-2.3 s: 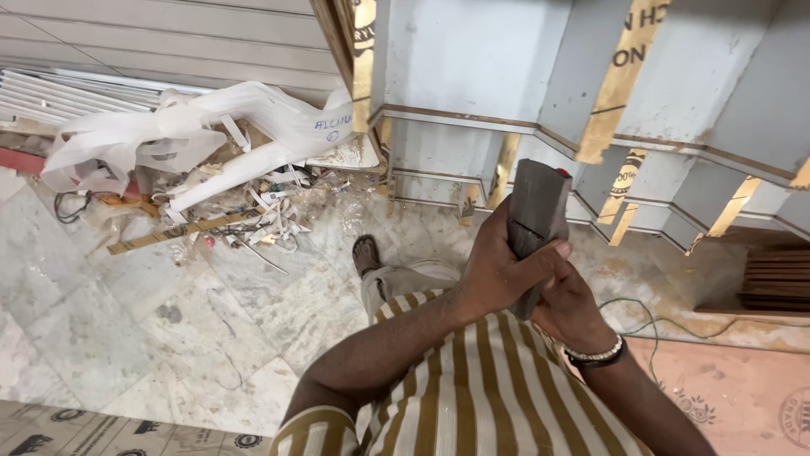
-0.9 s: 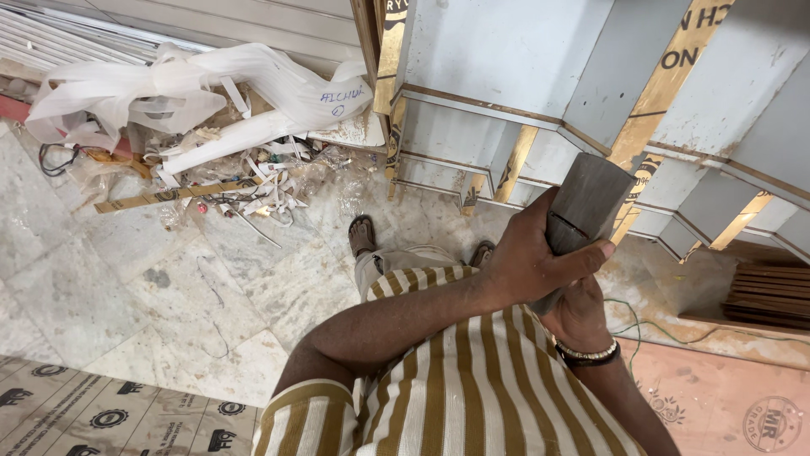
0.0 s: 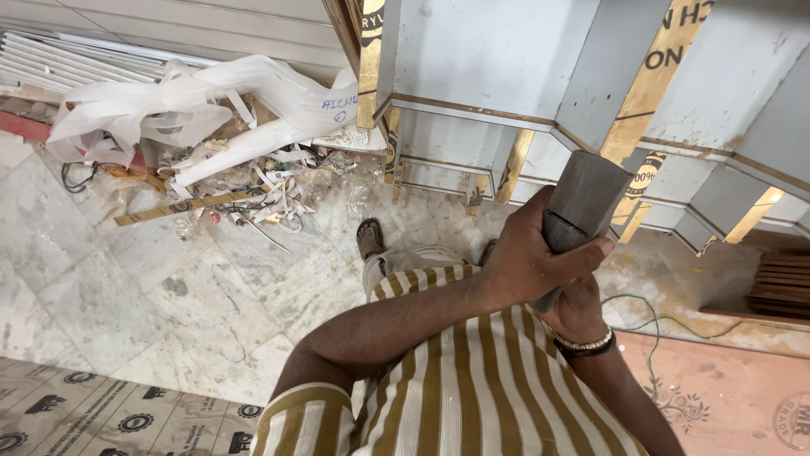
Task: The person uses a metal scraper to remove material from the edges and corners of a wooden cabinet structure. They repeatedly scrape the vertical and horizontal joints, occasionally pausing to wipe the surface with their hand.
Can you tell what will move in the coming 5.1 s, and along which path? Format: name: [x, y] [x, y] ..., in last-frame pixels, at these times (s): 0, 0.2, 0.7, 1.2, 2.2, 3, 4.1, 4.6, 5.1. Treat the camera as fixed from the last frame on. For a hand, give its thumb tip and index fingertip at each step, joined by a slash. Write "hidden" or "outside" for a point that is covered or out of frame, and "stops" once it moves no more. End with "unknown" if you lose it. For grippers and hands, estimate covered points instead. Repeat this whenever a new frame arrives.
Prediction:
metal hand plane with red knob and handle: [573, 225] [572, 223] [570, 223] [567, 222] [564, 222] [550, 210] [542, 211] [553, 201] [581, 192]
left hand: [602, 248]/[581, 202] [597, 245]/[580, 200] [597, 248]/[577, 197] [593, 247]/[580, 201] [593, 246]/[574, 198] [581, 212]/[575, 200] [579, 227]/[570, 206] [595, 216]/[565, 186] [587, 210]/[582, 147]
right hand: [576, 272]/[549, 219] [571, 273]/[546, 222] [572, 270]/[541, 221] [569, 263]/[536, 224] [564, 252]/[535, 224] [572, 256]/[533, 225] [546, 249]/[525, 241] [552, 235]/[524, 213] [602, 238]/[548, 237]

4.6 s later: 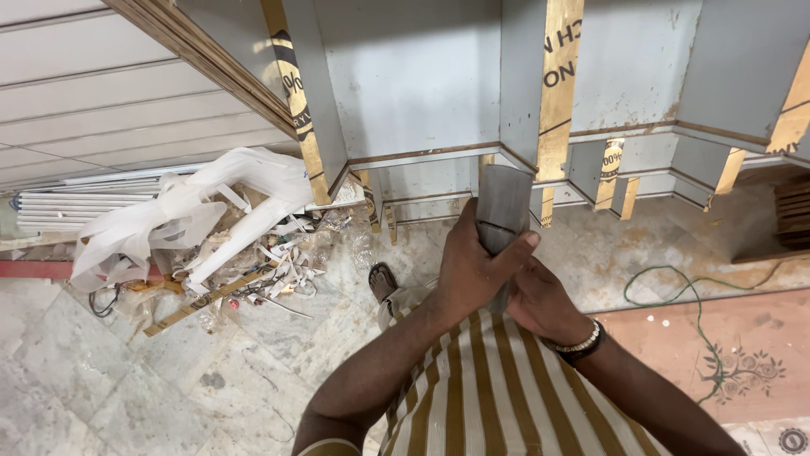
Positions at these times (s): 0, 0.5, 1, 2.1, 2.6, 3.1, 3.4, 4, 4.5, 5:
metal hand plane with red knob and handle: [501, 231] [512, 221] [499, 189] [516, 114] [529, 68] [523, 97] [520, 195] [527, 167] [529, 204] [532, 202]
left hand: [531, 239]/[502, 217] [514, 240]/[502, 182] [502, 195]/[494, 150] [522, 65]/[518, 58] [533, 35]/[520, 46] [530, 41]/[531, 45] [526, 190]/[514, 160] [532, 167]/[518, 142] [528, 197]/[519, 169] [534, 197]/[520, 173]
right hand: [514, 259]/[487, 244] [547, 257]/[498, 267] [564, 261]/[548, 246] [573, 192]/[544, 150] [547, 201]/[552, 158] [611, 179]/[542, 148] [624, 171]/[550, 145] [605, 175]/[551, 146] [550, 200]/[554, 161] [619, 172]/[553, 148]

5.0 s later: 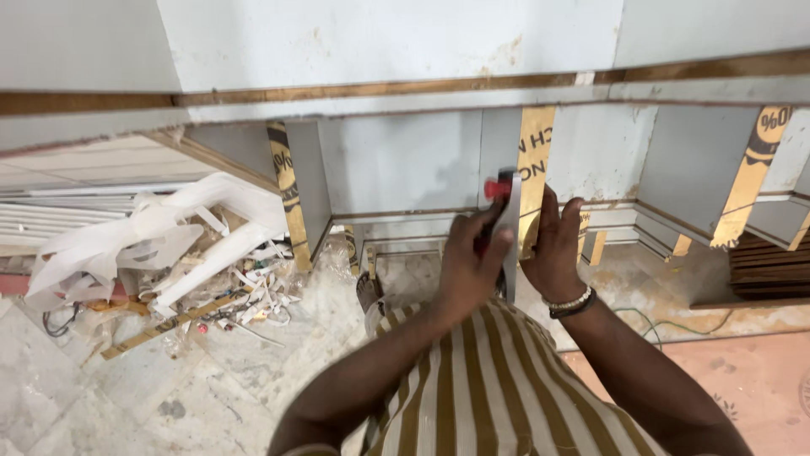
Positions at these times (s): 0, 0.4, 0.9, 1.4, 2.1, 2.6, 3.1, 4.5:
metal hand plane with red knob and handle: [506, 228] [507, 136] [513, 93] [503, 129] [502, 150] [494, 115] [501, 113] [576, 271]
left hand: [508, 223]/[496, 201] [502, 95]/[498, 101] [510, 62]/[501, 79] [505, 86]/[498, 84] [498, 124]/[486, 118] [496, 58]/[486, 62] [503, 61]/[494, 60] [534, 179]/[469, 112]
right hand: [583, 204]/[527, 180] [543, 200]/[514, 175] [570, 185]/[519, 162] [562, 192]/[520, 169] [556, 179]/[519, 157] [549, 173]/[511, 158] [554, 171]/[514, 154] [562, 282]/[546, 266]

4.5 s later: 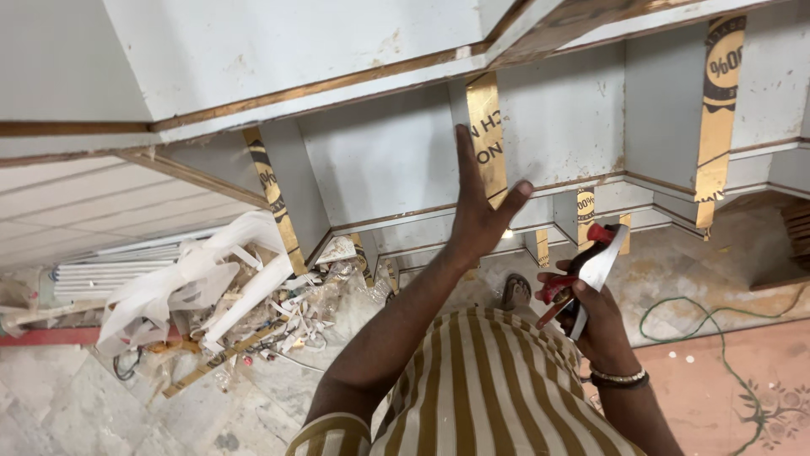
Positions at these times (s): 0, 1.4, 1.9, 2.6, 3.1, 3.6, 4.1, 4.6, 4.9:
metal hand plane with red knob and handle: [592, 271] [599, 278] [594, 281] [476, 315] [478, 308] [454, 352] [428, 302] stops
left hand: [529, 186]/[459, 130] [506, 251]/[495, 194] [553, 227]/[559, 214] [379, 286]/[401, 261] [401, 288]/[424, 263] [432, 288]/[445, 260] [416, 285]/[431, 270] [422, 286]/[430, 270] [422, 287]/[431, 269]
right hand: [577, 283]/[562, 269] [617, 290]/[579, 268] [612, 299]/[582, 261] [493, 333]/[465, 295] [510, 333]/[473, 289] [474, 377]/[463, 347] [448, 316]/[426, 297] stops

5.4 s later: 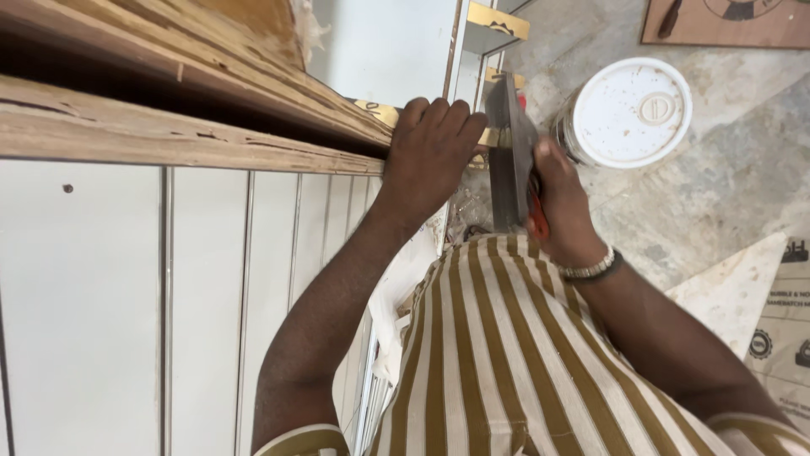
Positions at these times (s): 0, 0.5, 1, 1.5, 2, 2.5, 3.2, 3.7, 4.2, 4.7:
metal hand plane with red knob and handle: [511, 155] [504, 159] [513, 159] [505, 161] [592, 164] [707, 181] [773, 409] [803, 371] [656, 261] outside
left hand: [485, 146]/[475, 121] [479, 155]/[474, 130] [487, 152]/[485, 124] [485, 150]/[483, 123] [487, 127]/[462, 121] [513, 238]/[495, 244] [536, 238]/[540, 214] [73, 131]/outside [77, 219]/outside [23, 107]/outside
right hand: [545, 140]/[510, 144] [536, 148]/[505, 157] [544, 147]/[513, 151] [536, 141]/[510, 147] [634, 148]/[610, 161] [783, 177]/[717, 167] outside/[717, 359] outside/[748, 302] [714, 329]/[617, 169] outside

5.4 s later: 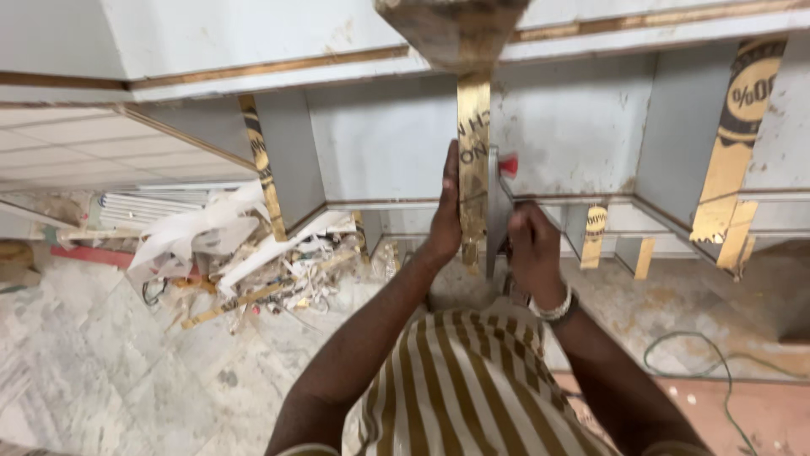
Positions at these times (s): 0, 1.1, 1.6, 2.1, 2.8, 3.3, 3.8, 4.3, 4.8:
metal hand plane with red knob and handle: [500, 210] [498, 194] [502, 234] [514, 128] [546, 200] [644, 378] [700, 440] [610, 397] hidden
left hand: [445, 178]/[452, 141] [438, 193]/[457, 157] [457, 236]/[454, 182] [448, 232]/[455, 183] [480, 264]/[450, 206] [521, 250]/[523, 205] [527, 342]/[525, 316] [521, 372]/[516, 358] [570, 356]/[562, 350]
right hand: [514, 213]/[513, 222] [518, 196]/[511, 197] [517, 222]/[519, 236] [529, 129]/[526, 142] [579, 193]/[539, 186] [680, 393]/[635, 365] [706, 449]/[697, 432] [624, 397]/[628, 403] unknown

